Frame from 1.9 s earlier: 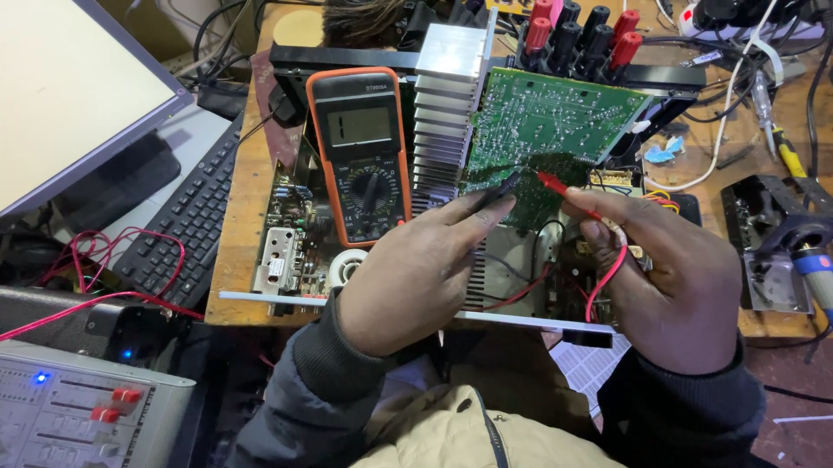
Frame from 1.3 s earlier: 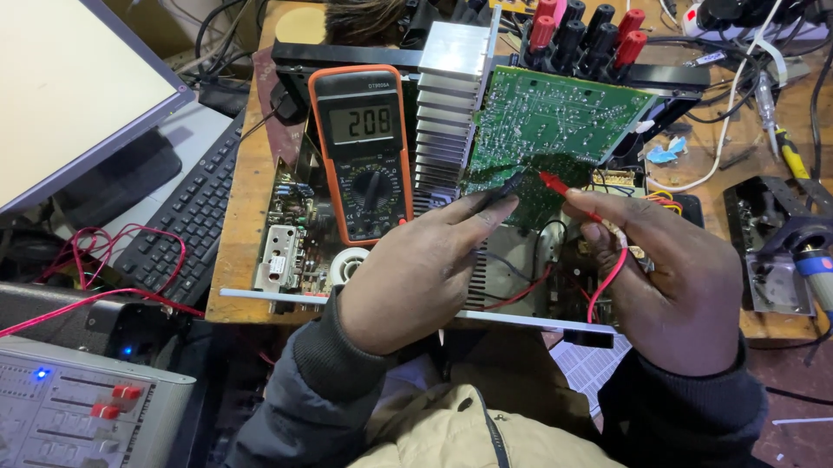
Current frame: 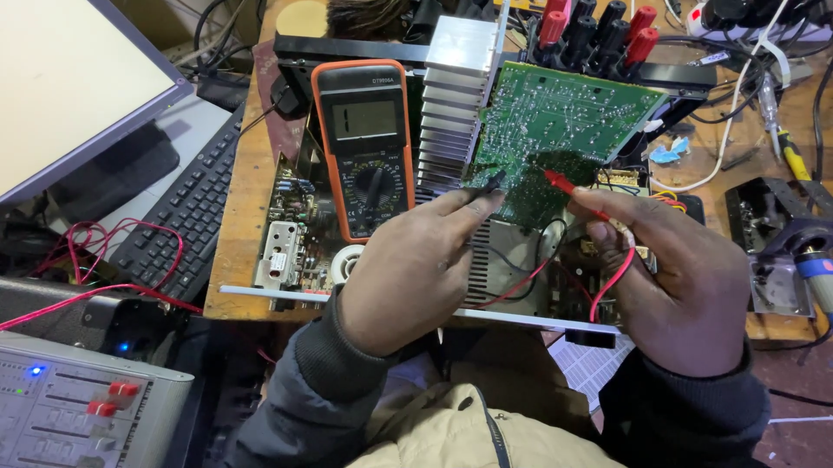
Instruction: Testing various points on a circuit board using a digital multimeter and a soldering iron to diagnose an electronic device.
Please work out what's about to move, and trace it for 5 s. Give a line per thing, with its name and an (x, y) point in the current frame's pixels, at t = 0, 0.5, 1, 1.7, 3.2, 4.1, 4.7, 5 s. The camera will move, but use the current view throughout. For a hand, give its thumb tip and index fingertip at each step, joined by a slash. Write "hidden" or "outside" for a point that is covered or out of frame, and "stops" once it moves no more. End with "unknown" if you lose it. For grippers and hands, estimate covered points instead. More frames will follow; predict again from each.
red multimeter probe: (581, 198) (572, 201) (545, 195) (540, 195) (556, 211) (548, 214) stops
left hand: (455, 239)/(501, 192) (446, 246)/(499, 189) (445, 249)/(500, 189) (444, 247)/(500, 187) (449, 253)/(505, 196) stops
right hand: (599, 224)/(582, 197) (590, 231)/(571, 201) (624, 280)/(553, 204) (626, 284)/(546, 202) (570, 253)/(544, 232) (573, 269)/(533, 235) (595, 270)/(537, 230) (586, 270)/(535, 231)

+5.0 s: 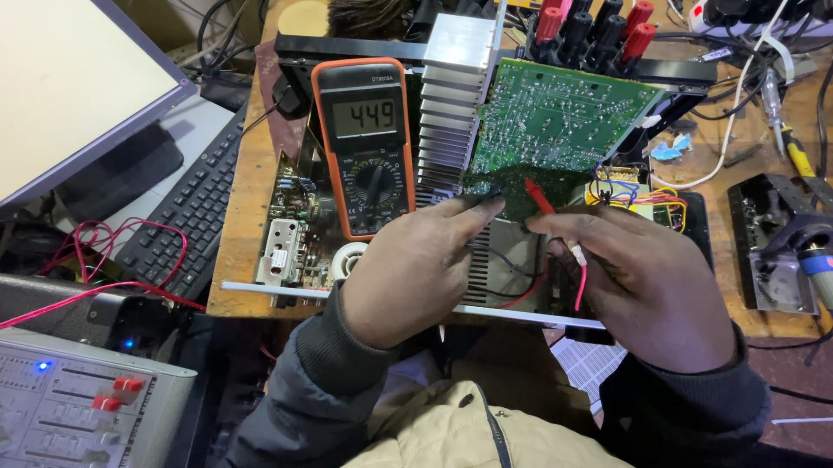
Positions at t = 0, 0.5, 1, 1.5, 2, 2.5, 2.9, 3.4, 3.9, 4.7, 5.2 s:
red multimeter probe: (547, 208) (549, 208) (557, 202) (576, 197) (581, 197) (602, 188) (649, 190) (689, 178) (654, 181) (650, 176) (636, 177)
black multimeter probe: (482, 200) (482, 199) (489, 201) (488, 201) (488, 202) (494, 200) (501, 185) (512, 178) (507, 174) (507, 178) (524, 157)
left hand: (450, 248)/(502, 199) (449, 247)/(500, 197) (450, 254)/(507, 203) (452, 252)/(510, 207) (450, 259)/(510, 207) (458, 251)/(516, 205) (470, 242)/(524, 190) (456, 250)/(526, 187) (448, 249)/(523, 179) (450, 247)/(520, 178) (477, 226)/(537, 162)
right hand: (585, 266)/(534, 227) (571, 256)/(538, 223) (622, 265)/(563, 209) (605, 218)/(575, 191) (613, 221)/(583, 185) (627, 200)/(613, 182) (647, 190)/(664, 196) (685, 185)/(687, 171) (659, 190)/(653, 168) (658, 189)/(656, 165) (642, 193)/(647, 180)

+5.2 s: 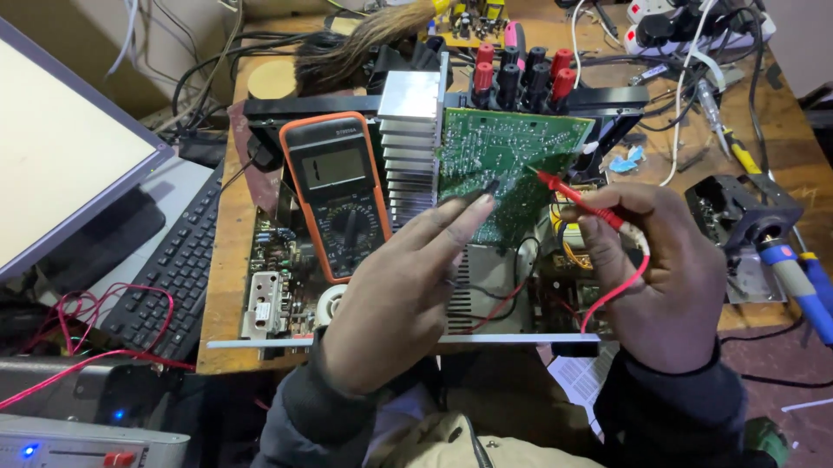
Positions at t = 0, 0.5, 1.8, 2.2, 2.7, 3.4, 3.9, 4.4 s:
black multimeter probe: (479, 194) (499, 180) (494, 167) (494, 168) (494, 179) (497, 181) (485, 178) (482, 181)
left hand: (445, 260)/(490, 198) (448, 269)/(502, 185) (446, 257)/(496, 175) (446, 259)/(495, 176) (446, 262)/(495, 184) (445, 263)/(497, 187) (436, 272)/(485, 183) (431, 277)/(482, 185)
right hand: (587, 216)/(590, 203) (596, 218)/(586, 195) (595, 217)/(586, 194) (602, 215)/(590, 194) (595, 217)/(581, 198) (598, 216)/(586, 193) (590, 215)/(575, 185) (598, 211)/(583, 183)

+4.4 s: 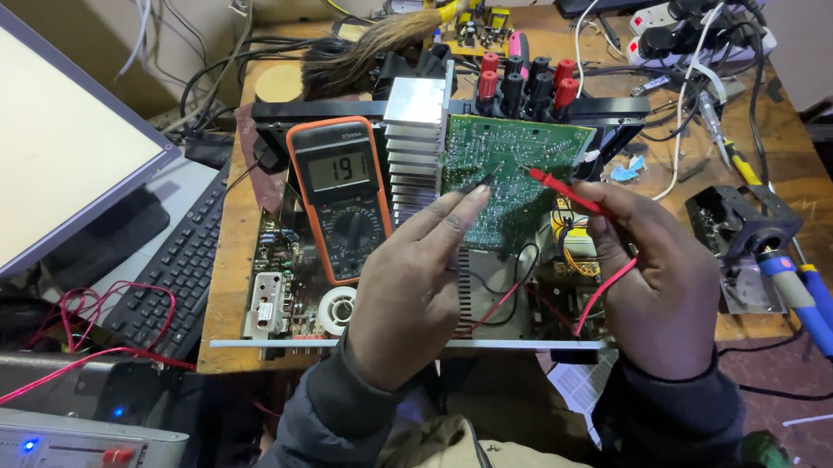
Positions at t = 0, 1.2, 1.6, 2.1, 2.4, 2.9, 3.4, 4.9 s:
red multimeter probe: (573, 195) (559, 196) (557, 196) (557, 197) (554, 200) (553, 201) (556, 195) (549, 200)
right hand: (597, 216)/(583, 188) (583, 220)/(560, 186) (585, 224)/(559, 186) (583, 223)/(562, 189) (581, 222)/(562, 194) (579, 223)/(560, 195) (583, 222)/(563, 187) (581, 227)/(558, 194)

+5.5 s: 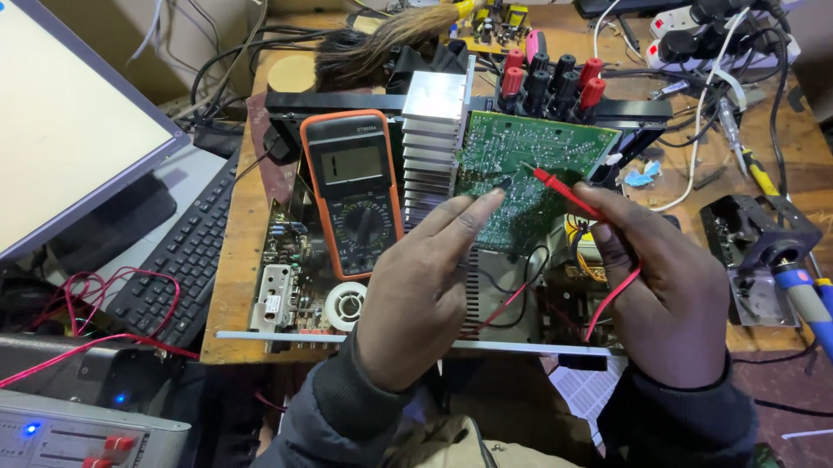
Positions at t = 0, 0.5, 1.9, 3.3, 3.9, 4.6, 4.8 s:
red multimeter probe: (575, 199) (574, 199) (593, 209) (591, 204) (590, 204) (586, 203) (572, 210)
black multimeter probe: (498, 187) (501, 190) (510, 197) stops
left hand: (442, 269)/(499, 190) (440, 274)/(501, 191) (451, 277)/(511, 204) stops
right hand: (602, 228)/(582, 189) (602, 230)/(579, 193) (619, 229)/(603, 205) (612, 222)/(605, 199) (614, 222)/(605, 198) (610, 230)/(596, 200) (599, 241)/(582, 213)

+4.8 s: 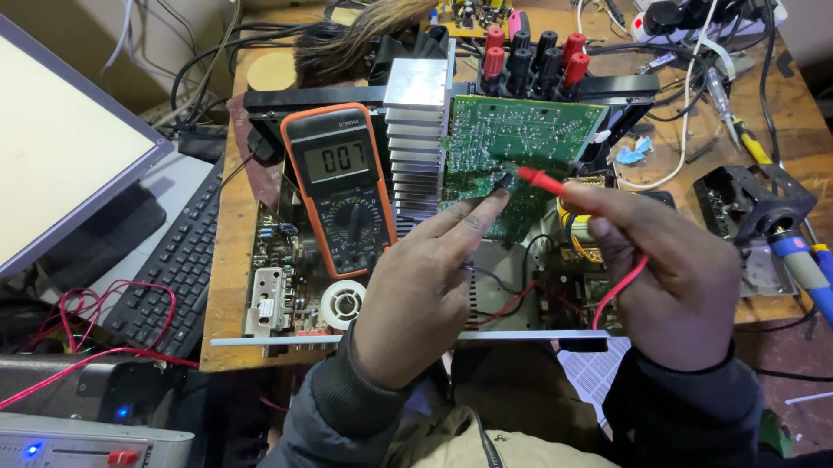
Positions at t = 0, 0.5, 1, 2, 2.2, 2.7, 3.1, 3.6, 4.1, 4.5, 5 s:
red multimeter probe: (562, 191) (594, 177) (592, 180) (576, 193) (575, 194) (670, 166) (616, 216) (611, 215) (651, 199) (578, 189) (575, 191)
black multimeter probe: (502, 185) (502, 184) (502, 184) (502, 186) (501, 187) (502, 198) (503, 211) (506, 221) (502, 213) (495, 202) (498, 201)
left hand: (448, 270)/(501, 189) (449, 272)/(502, 189) (451, 270)/(502, 189) (455, 268)/(504, 190) (454, 268)/(504, 191) (458, 268)/(507, 199) (466, 271)/(507, 212) (479, 269)/(510, 219) (478, 267)/(508, 212) (463, 271)/(498, 203) (460, 271)/(500, 203)
right hand: (591, 220)/(573, 193) (623, 197)/(611, 175) (619, 199)/(612, 173) (585, 223)/(569, 193) (570, 229)/(559, 192) (696, 146)/(701, 160) (624, 167)/(635, 192) (599, 188)/(613, 197) (689, 153)/(673, 172) (592, 190)/(582, 178) (597, 188)/(586, 179)

